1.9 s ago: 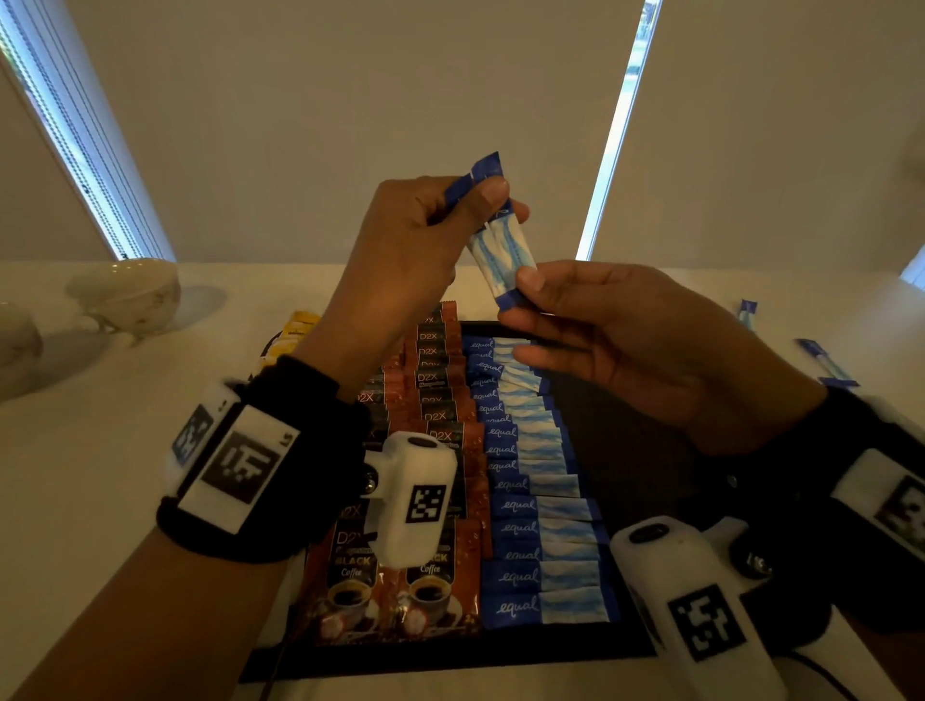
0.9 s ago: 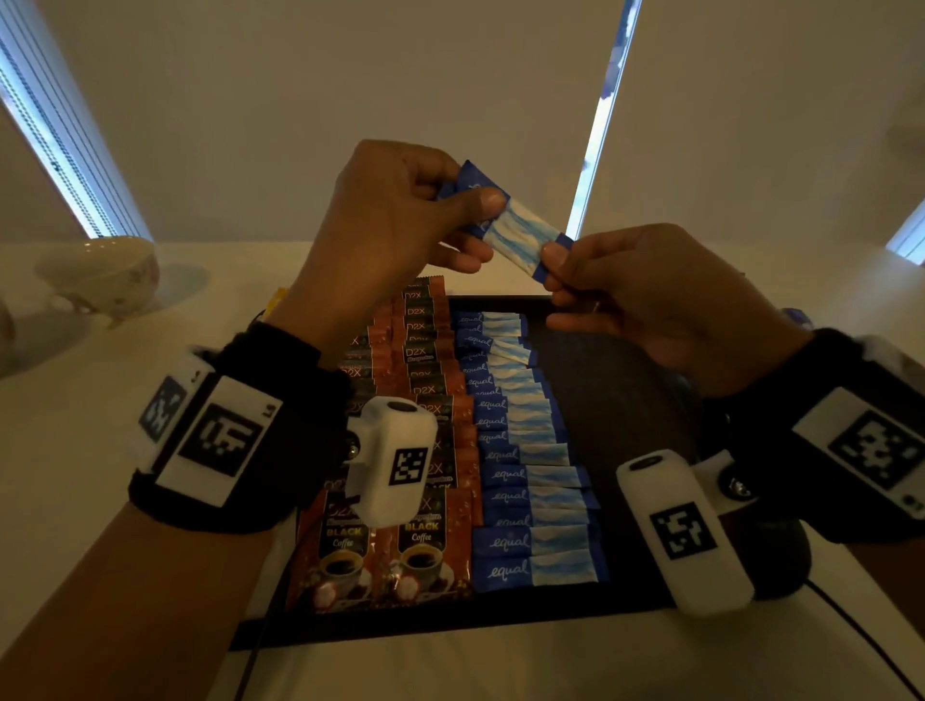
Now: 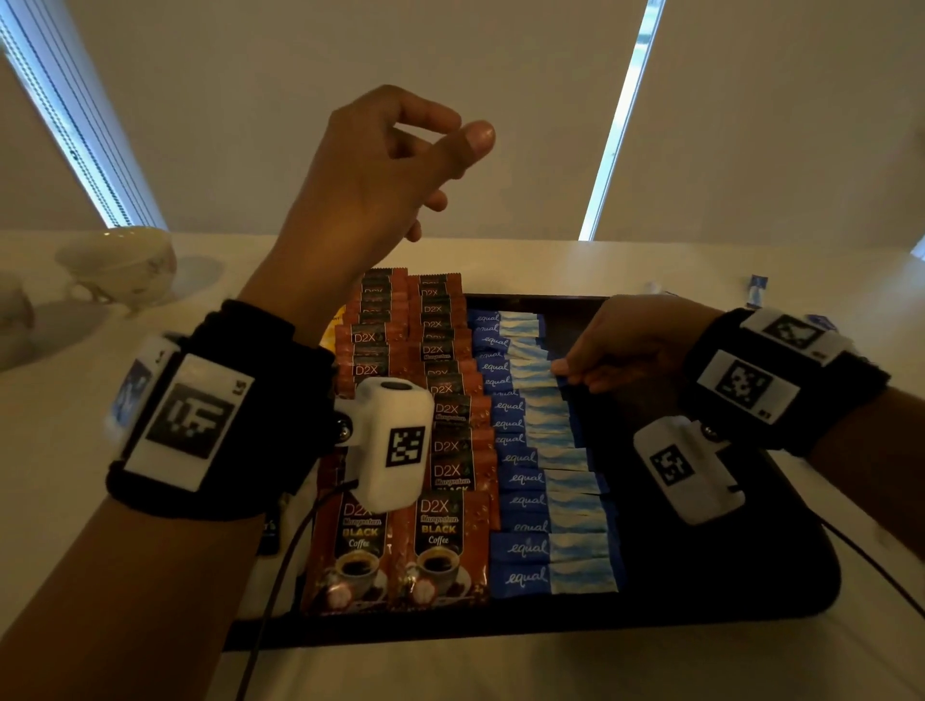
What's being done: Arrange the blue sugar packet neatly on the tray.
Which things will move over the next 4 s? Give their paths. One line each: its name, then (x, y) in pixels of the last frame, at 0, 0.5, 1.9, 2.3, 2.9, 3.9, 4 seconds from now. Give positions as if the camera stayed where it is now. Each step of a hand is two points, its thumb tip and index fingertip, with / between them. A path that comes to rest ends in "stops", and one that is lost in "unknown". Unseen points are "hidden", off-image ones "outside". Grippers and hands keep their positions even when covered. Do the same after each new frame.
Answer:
blue sugar packet: (756, 292) (756, 292) (762, 291) (710, 296) (750, 342) hidden hidden
left hand: (484, 108)/(458, 109) (489, 119)/(468, 129) (584, 199)/(555, 196) unknown
right hand: (554, 373)/(567, 375) (558, 361)/(556, 356) (767, 300)/(798, 309) (630, 283)/(655, 282) (772, 273)/(742, 259) unknown

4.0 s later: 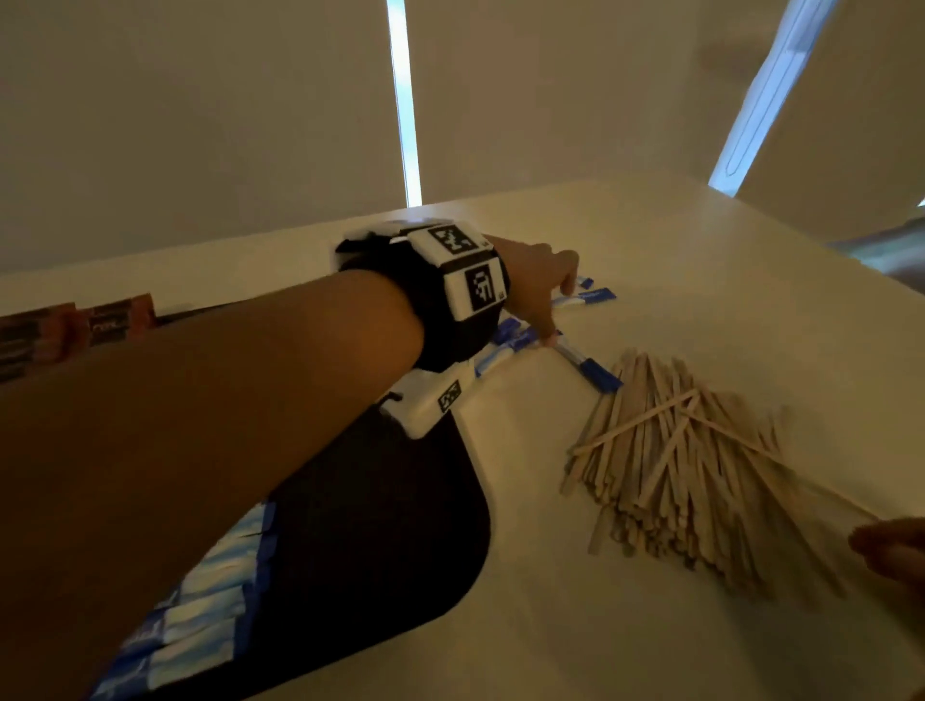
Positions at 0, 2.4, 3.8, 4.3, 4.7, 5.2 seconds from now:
bunch of blue sugar packets: hidden (539, 326) (102, 118) outside outside outside
pair of blue sugar packets: (585, 364) (594, 369) (323, 190) (145, 266) (156, 301) (165, 266)

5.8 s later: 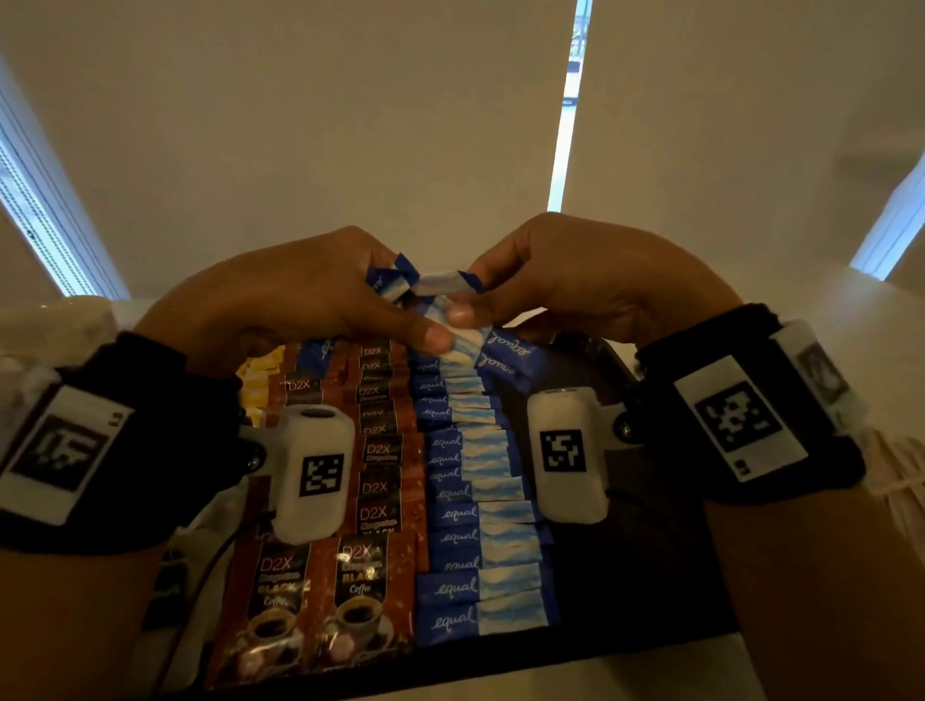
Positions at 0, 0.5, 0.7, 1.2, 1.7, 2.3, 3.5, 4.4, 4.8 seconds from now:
bunch of blue sugar packets: (393, 280) (378, 250) (343, 201) (326, 197) (377, 228) (342, 194) (373, 223) (347, 221) (320, 202)
pair of blue sugar packets: (481, 344) (466, 317) (435, 251) (441, 289) (413, 293) (402, 234) (439, 257) (427, 251) (453, 266)
left hand: (456, 340)/(428, 345) (445, 283)/(421, 301) (406, 222)/(403, 224) (410, 223)/(390, 235) (454, 255)/(454, 259) (409, 184)/(414, 209) (425, 238)/(414, 253) (410, 244)/(392, 260) (388, 207)/(384, 228)
right hand: (446, 319)/(445, 318) (450, 290)/(447, 310) (475, 255)/(469, 282) (486, 263)/(496, 273) (441, 223)/(445, 239) (424, 274)/(422, 285) (493, 247)/(498, 250) (491, 233)/(490, 238) (507, 263)/(510, 270)

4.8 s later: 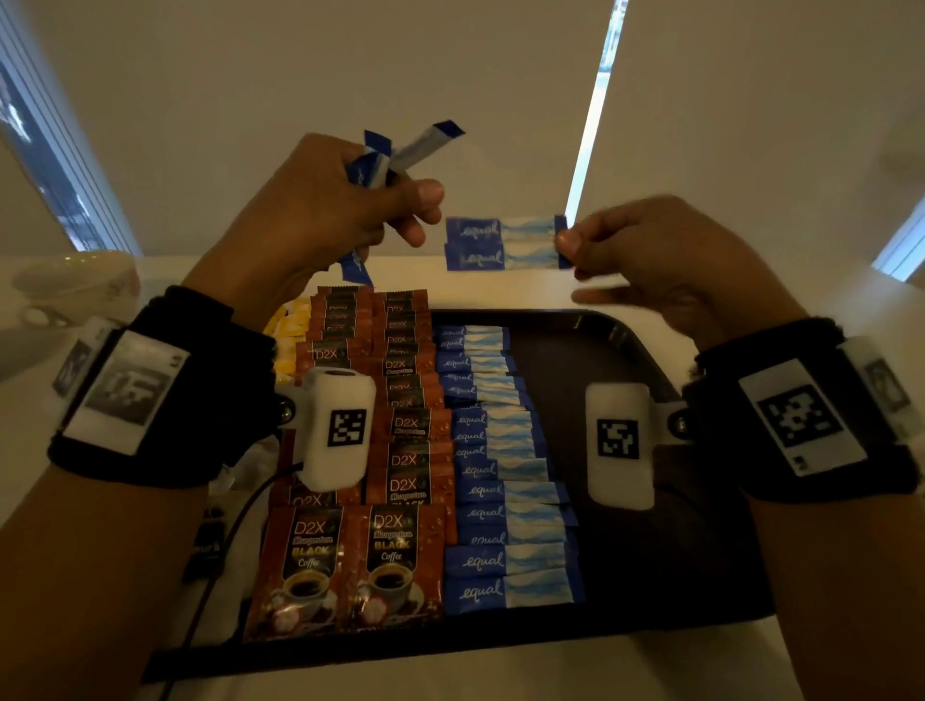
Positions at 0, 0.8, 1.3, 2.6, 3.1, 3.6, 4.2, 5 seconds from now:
bunch of blue sugar packets: (371, 168) (341, 134) (371, 167) (418, 185) (412, 271) (394, 233) (417, 252) (330, 199)
pair of blue sugar packets: (506, 243) (497, 417) (492, 422) (497, 429) stops
pair of blue sugar packets: hidden hidden hidden (475, 233) (474, 287) (469, 248) (466, 257) (472, 276)
left hand: (441, 177)/(434, 199) (414, 135)/(415, 166) (442, 182)/(435, 213) (487, 182)/(475, 218) (480, 276)/(436, 311) (441, 223)/(438, 232) (449, 247)/(419, 247) (399, 172)/(419, 217)
right hand: (553, 244)/(557, 251) (539, 407)/(556, 422) (537, 408)/(545, 417) (503, 234)/(504, 232) (524, 286)/(517, 271) (538, 268)/(529, 244) (513, 230)/(492, 206) (520, 251)/(506, 239)

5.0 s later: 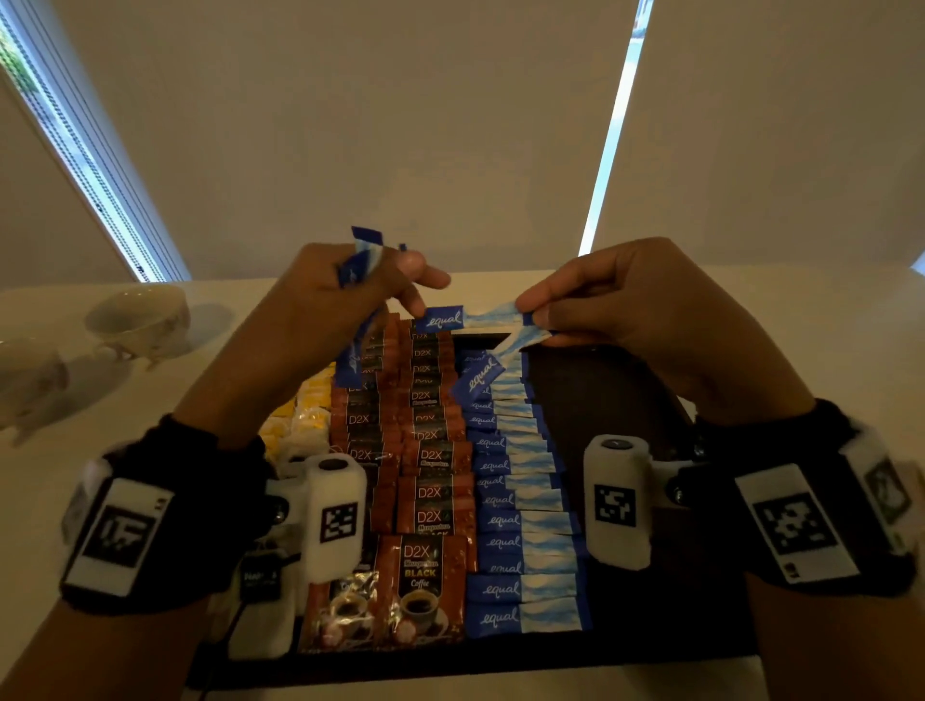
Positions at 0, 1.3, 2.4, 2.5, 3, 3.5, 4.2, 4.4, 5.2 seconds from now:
bunch of blue sugar packets: (360, 272) (424, 326) (383, 294) (338, 274) (305, 269) (302, 274) (304, 279) (307, 278) (396, 356)
pair of blue sugar packets: (488, 335) (492, 377) (528, 460) (536, 461) (523, 481) (518, 492) stops
left hand: (421, 248)/(440, 278) (497, 348)/(458, 388) (460, 321)/(431, 335) (423, 294)/(424, 305) (394, 276)/(396, 307) (389, 281)/(396, 299) (392, 288)/(394, 306) (397, 292)/(397, 308) (469, 391)/(436, 439)
right hand: (533, 311)/(519, 303) (514, 305)/(495, 299) (575, 430)/(568, 425) (584, 438)/(577, 437) (562, 461)/(564, 469) (543, 471)/(540, 442) (518, 499)/(497, 465) (508, 505)/(503, 474) (442, 343)/(419, 356)

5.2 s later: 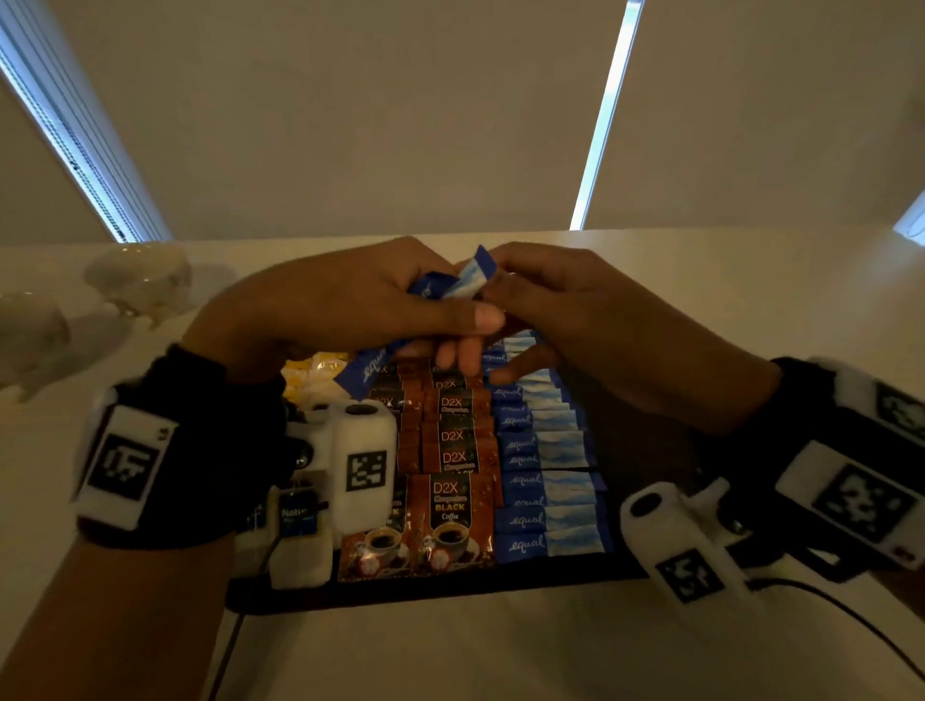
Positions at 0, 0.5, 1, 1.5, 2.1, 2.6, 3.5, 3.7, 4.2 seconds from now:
bunch of blue sugar packets: (434, 289) (406, 262) (449, 275) (450, 288) (453, 286) (447, 319) (424, 284) stops
pair of blue sugar packets: hidden (491, 309) (502, 328) (504, 341) (549, 289) (534, 316) (551, 494) stops
left hand: (509, 321)/(478, 367) (474, 262)/(432, 318) (506, 269)/(471, 312) (521, 281)/(485, 342) (531, 295)/(515, 348) (522, 347)/(506, 384) (501, 316)/(494, 339) (502, 321)/(494, 339) (504, 327)/(489, 346)
right hand: (477, 278)/(452, 294) (537, 306)/(525, 300) (546, 303)/(541, 297) (523, 293)/(518, 288) (582, 245)/(583, 244) (590, 289)/(583, 288) (610, 478)/(601, 480) (609, 476)/(604, 458) (587, 483)/(598, 462)

